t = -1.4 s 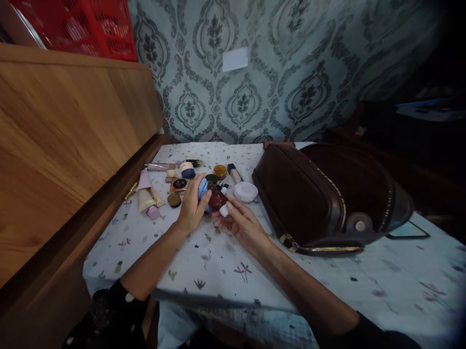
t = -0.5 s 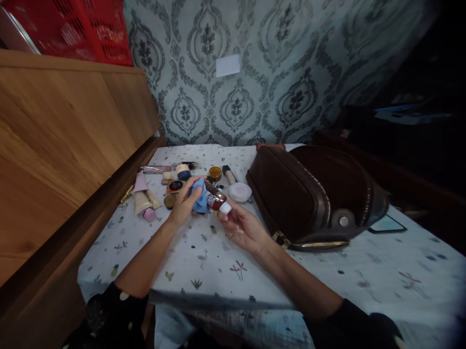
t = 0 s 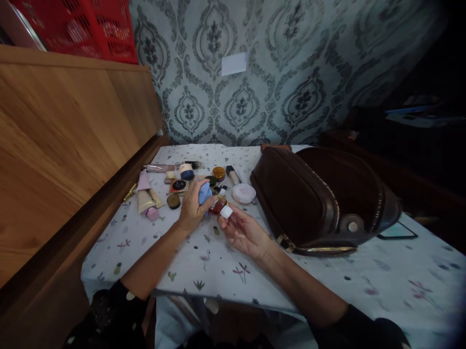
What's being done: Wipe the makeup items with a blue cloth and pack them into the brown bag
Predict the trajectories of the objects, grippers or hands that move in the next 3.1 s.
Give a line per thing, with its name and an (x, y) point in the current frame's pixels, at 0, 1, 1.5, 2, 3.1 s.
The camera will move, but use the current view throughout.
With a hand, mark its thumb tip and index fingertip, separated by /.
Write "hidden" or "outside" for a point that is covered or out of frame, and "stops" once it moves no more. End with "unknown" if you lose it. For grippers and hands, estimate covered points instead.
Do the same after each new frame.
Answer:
blue cloth: (205, 193) (205, 216) (276, 205) (312, 181) hidden
dark red bottle with white cap: (220, 207) (222, 212) (311, 205) (365, 179) (305, 224)
left hand: (216, 195)/(210, 181) (221, 195)/(216, 194) (297, 172)/(278, 181) (348, 150)/(321, 163) unknown
right hand: (225, 203)/(221, 214) (239, 218)/(235, 206) (356, 211)/(340, 193) (438, 176)/(410, 169) (317, 224)/(309, 212)

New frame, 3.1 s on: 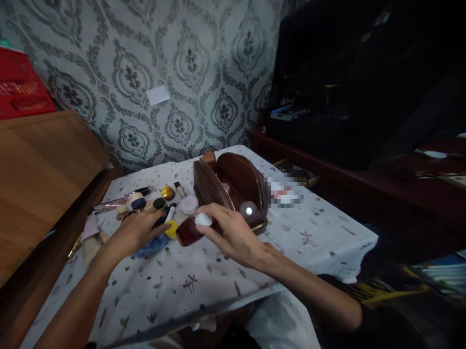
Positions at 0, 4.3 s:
dark red bottle with white cap: (191, 229) (219, 174)
right hand: (198, 226)/(195, 218) (223, 170)/(219, 167)

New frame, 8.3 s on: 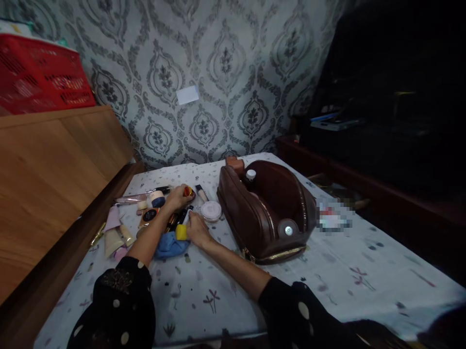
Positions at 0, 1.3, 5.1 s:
red jar with gold lid: (188, 193) (195, 217) (196, 218)
left hand: (191, 197)/(188, 190) (195, 223)/(197, 210) unknown
right hand: (189, 221)/(184, 216) (202, 226)/(207, 237) unknown

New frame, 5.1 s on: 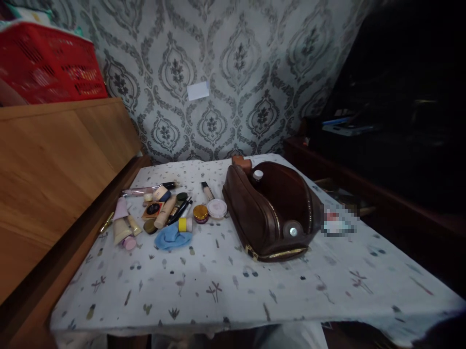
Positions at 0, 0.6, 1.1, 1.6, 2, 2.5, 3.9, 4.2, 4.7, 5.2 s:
blue cloth: (172, 238) (172, 238) (172, 238) (172, 238) (172, 238) (181, 238) (180, 230) (176, 229) (178, 233) (182, 236)
red jar with gold lid: (200, 213) (200, 213) (200, 213) (201, 215) (204, 219) (204, 222) (198, 225) (197, 223) (199, 219) (203, 212)
small jar with yellow lid: (185, 225) (185, 225) (186, 225) (186, 225) (189, 214) (195, 203) stops

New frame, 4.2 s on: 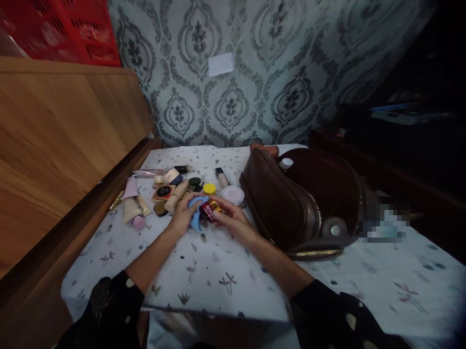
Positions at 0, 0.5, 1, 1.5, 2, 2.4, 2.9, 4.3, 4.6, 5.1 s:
blue cloth: (196, 212) (198, 217) (202, 221) (204, 220) (198, 213) (202, 217) (203, 210) hidden hidden (329, 249)
red jar with gold lid: (210, 210) (213, 207) (218, 200) (219, 203) (219, 207) (217, 201) (220, 207) (210, 206) (214, 201) (274, 193)
left hand: (204, 200)/(204, 197) (206, 202)/(208, 198) (210, 205)/(210, 203) (211, 207)/(207, 208) (201, 199)/(200, 198) (206, 206)/(207, 202) (204, 204)/(209, 199) (212, 214)/(213, 197) (218, 209)/(217, 188) (274, 211)/(284, 166)
right hand: (212, 212)/(209, 198) (220, 202)/(218, 200) (224, 199)/(222, 194) (215, 206)/(223, 196) (212, 213)/(215, 198) (216, 206)/(221, 194) (212, 214)/(221, 202) (210, 216)/(219, 198) (218, 212)/(227, 192) (303, 207)/(314, 183)

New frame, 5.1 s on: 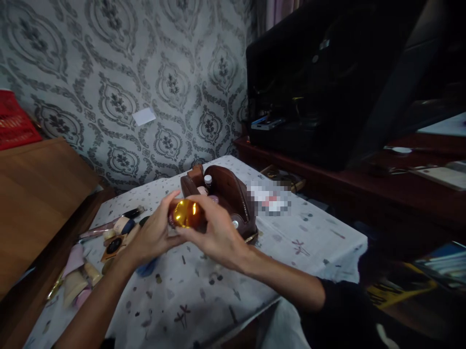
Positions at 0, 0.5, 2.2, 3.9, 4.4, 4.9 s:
blue cloth: (146, 267) (146, 267) (146, 267) (146, 267) (96, 265) (87, 271)
red jar with gold lid: (185, 214) (227, 189) hidden hidden hidden hidden
square peach compact with round black center: (114, 247) (114, 247) (114, 247) (114, 243) (116, 245) (119, 236)
left hand: (184, 230)/(179, 194) (206, 203)/(198, 215) (182, 197)/(191, 199) (120, 242)/(116, 239) (121, 253)/(117, 240) (129, 244)/(122, 224)
right hand: (176, 226)/(182, 205) (220, 197)/(221, 180) unknown

